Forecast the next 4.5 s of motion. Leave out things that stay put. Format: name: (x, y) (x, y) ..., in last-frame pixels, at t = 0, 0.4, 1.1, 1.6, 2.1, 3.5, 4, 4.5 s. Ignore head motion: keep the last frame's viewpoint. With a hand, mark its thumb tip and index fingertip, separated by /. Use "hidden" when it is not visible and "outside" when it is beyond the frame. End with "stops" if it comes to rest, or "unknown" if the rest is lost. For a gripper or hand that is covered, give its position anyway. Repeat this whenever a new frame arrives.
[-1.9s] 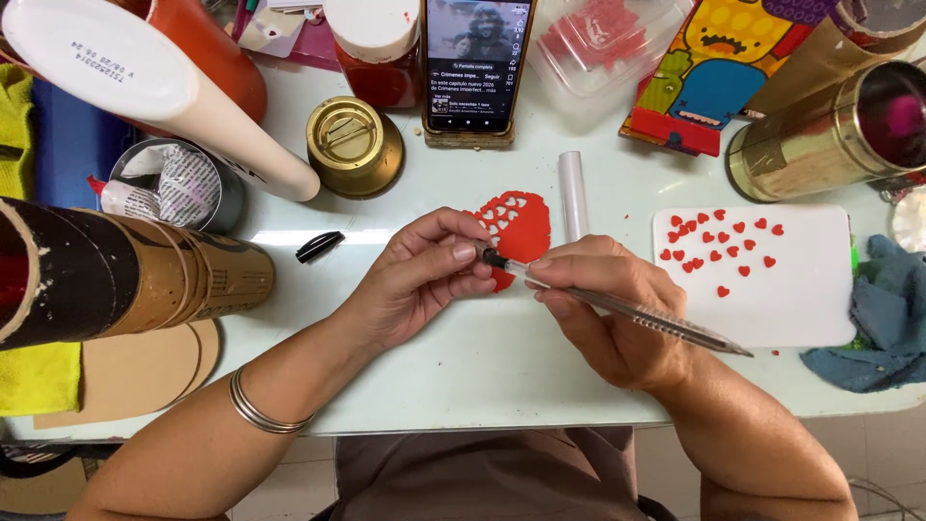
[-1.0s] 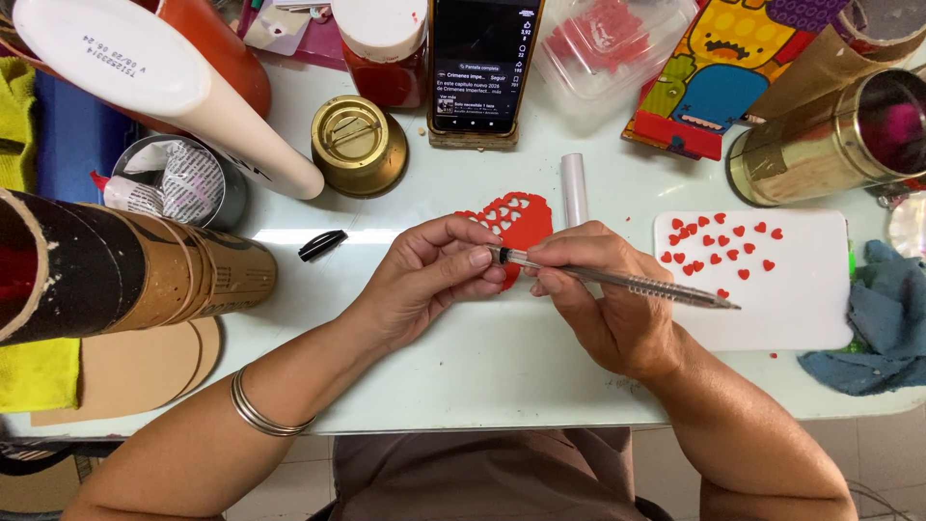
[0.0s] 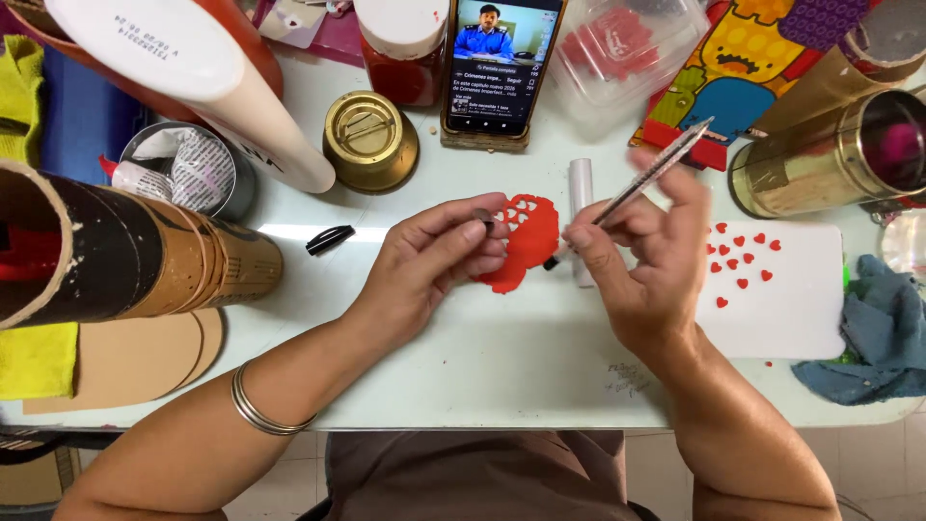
clear ballpoint pen: (627, 195) (622, 214) (673, 299) (658, 290) (605, 188) (589, 193) stops
small metal heart cutter: (483, 220) (474, 217) (482, 240) (497, 255) (500, 245) hidden hidden hidden
left hand: (479, 231)/(498, 202) (470, 233)/(489, 200) (475, 255)/(495, 223) (484, 259)/(505, 237) (483, 249)/(501, 235) (532, 398)/(554, 379) (536, 325)/(558, 302) (455, 337)/(428, 319)
right hand: (576, 231)/(641, 163) (632, 251)/(594, 229) (666, 304)/(645, 278) (638, 291)/(620, 269) (589, 192)/(609, 171) outside unknown

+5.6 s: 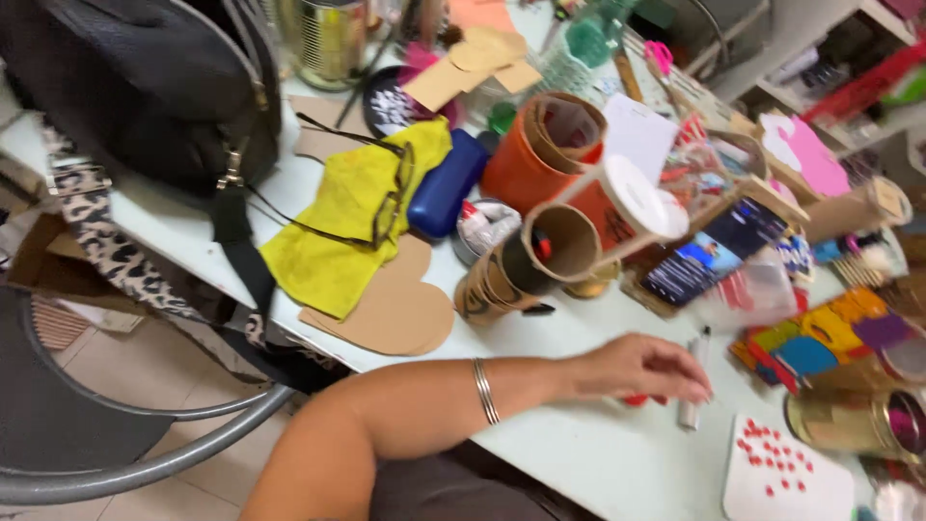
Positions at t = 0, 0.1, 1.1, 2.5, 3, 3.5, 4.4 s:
long wooden skewer: hidden hidden outside (854, 494) (850, 486) (854, 468) (733, 333)
left hand: (699, 392)/(709, 376) (697, 381)/(707, 368) (655, 393)/(665, 385) (666, 394)/(673, 386) (668, 395)/(672, 378) (672, 392)/(674, 376) (675, 390)/(680, 373)

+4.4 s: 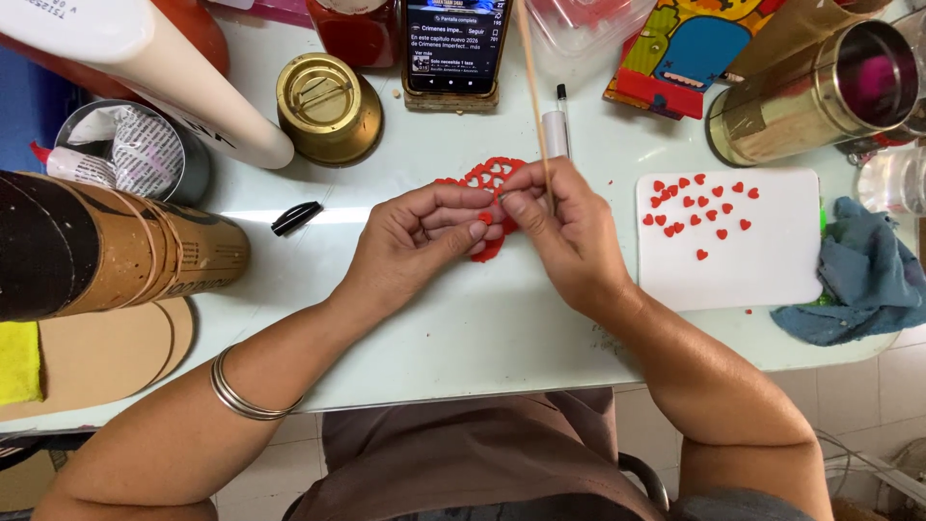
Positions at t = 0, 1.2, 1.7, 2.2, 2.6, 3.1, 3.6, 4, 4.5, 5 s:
long wooden skewer: (534, 94) (436, 128) (443, 163) (426, 214) (424, 221) (424, 251) (445, 203) (441, 237) (460, 225) (518, 103)
left hand: (485, 230)/(492, 197) (480, 226)/(473, 202) (481, 222)/(485, 209) (478, 223)/(467, 198) (477, 215)/(468, 202) (479, 223)/(463, 202) stops
right hand: (517, 190)/(513, 183) (493, 217)/(492, 203) (495, 213)/(492, 205) (492, 212)/(487, 214) (497, 209)/(491, 211) (499, 213)/(495, 216) (497, 210)/(493, 208) (499, 210)/(496, 210) (501, 208)/(499, 211) (495, 214)/(497, 207)

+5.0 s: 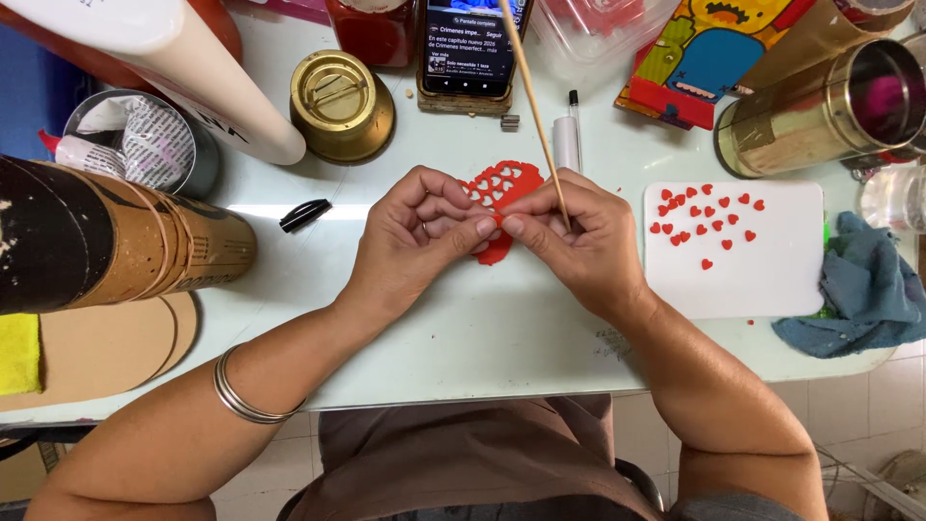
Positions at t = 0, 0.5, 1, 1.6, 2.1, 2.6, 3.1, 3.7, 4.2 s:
long wooden skewer: (534, 109) (548, 103) (548, 109) (543, 111) (534, 113) (535, 111) (557, 108) (484, 121) (460, 137)
red clay sheet with heart cutouts: (503, 191) (503, 191) (503, 191) (503, 191) (503, 191) (503, 191) (503, 191) (495, 208) (492, 206)
left hand: (488, 226)/(469, 206) (487, 228)/(470, 205) (488, 230)/(474, 208) (494, 232)/(495, 202) (501, 235)/(501, 205) (490, 225)/(495, 202) (493, 227)/(500, 206) (453, 189)/(454, 161) (455, 209)/(447, 178)
right hand: (507, 218)/(509, 212) (512, 207)/(507, 216) (500, 222)/(504, 219) (510, 204)/(502, 211) (502, 216)/(502, 217) (516, 213)/(501, 214) (514, 219)/(501, 226) (532, 180)/(533, 175) (549, 163)/(541, 158)

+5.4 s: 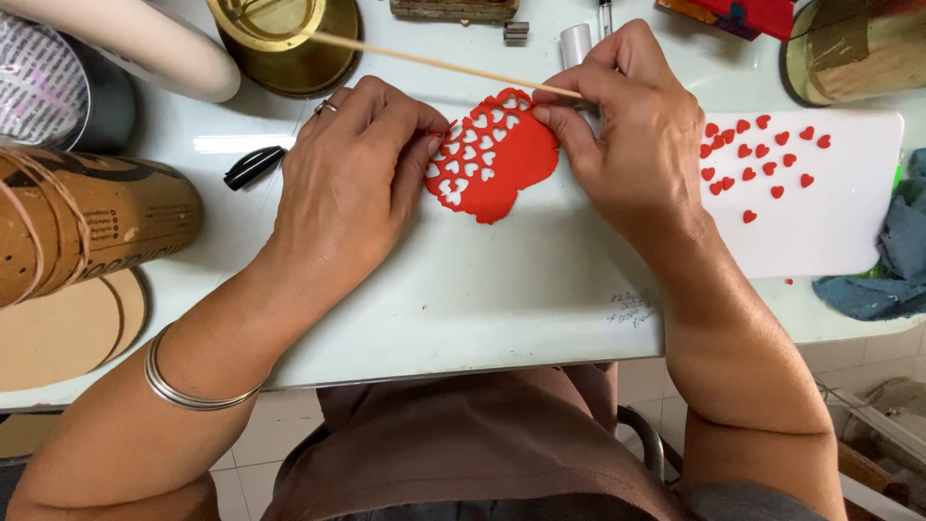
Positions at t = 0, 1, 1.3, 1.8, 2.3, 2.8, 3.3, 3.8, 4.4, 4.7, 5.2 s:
long wooden skewer: (441, 65) (427, 116) (471, 67) (612, 57) (663, 104) (617, 58) stops
red clay sheet with heart cutouts: (492, 156) (488, 155) (495, 155) (503, 156) (492, 162) (488, 165) (483, 165) (490, 153) (505, 165) (507, 171) (516, 171)
left hand: (429, 135)/(434, 131) (426, 136)/(432, 120) (431, 147)/(423, 130) (459, 174)/(445, 144) (468, 194)/(460, 153) (417, 147)/(442, 127) (419, 161)/(440, 136) (433, 165)/(444, 145) (483, 147)/(512, 96) (482, 135)/(493, 120) (451, 175)/(471, 152)
right hand: (545, 105)/(544, 96) (569, 124)/(538, 110) (596, 121)/(548, 95) (677, 142)/(674, 100) (681, 223)/(703, 188) (556, 93)/(565, 60) (554, 86)/(561, 82) (559, 120)/(545, 99) (568, 126)/(536, 110) (569, 129)/(542, 114) (579, 131)/(551, 117)

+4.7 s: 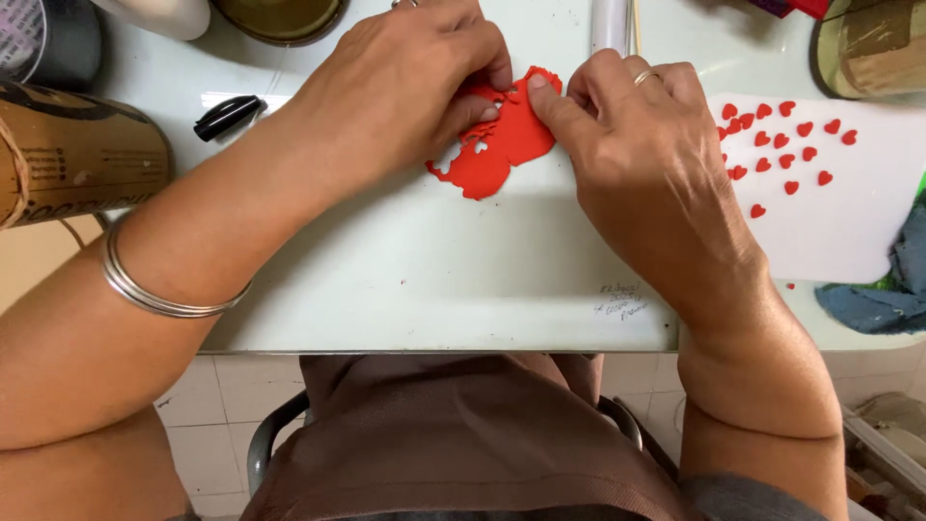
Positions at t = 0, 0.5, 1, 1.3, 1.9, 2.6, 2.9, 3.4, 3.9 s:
red clay sheet with heart cutouts: (499, 139) (507, 138) (508, 140) (504, 140) (509, 142) (519, 138) (514, 137) (506, 136) (513, 133)
left hand: (477, 98)/(489, 81) (435, 137)/(459, 114) (434, 137)/(460, 127) (350, 171)/(446, 111) (418, 150)/(443, 141) (416, 101)/(426, 84) (545, 61)/(568, 30) (526, 78)/(538, 63) (534, 63)/(530, 65)
right hand: (569, 96)/(541, 77) (580, 99)/(550, 81) (592, 94)/(546, 82) (586, 100)/(542, 77) (597, 102)/(547, 79) (629, 65)/(588, 37) (634, 55)/(615, 8) (665, 43)/(634, 25) (636, 126)/(600, 126)

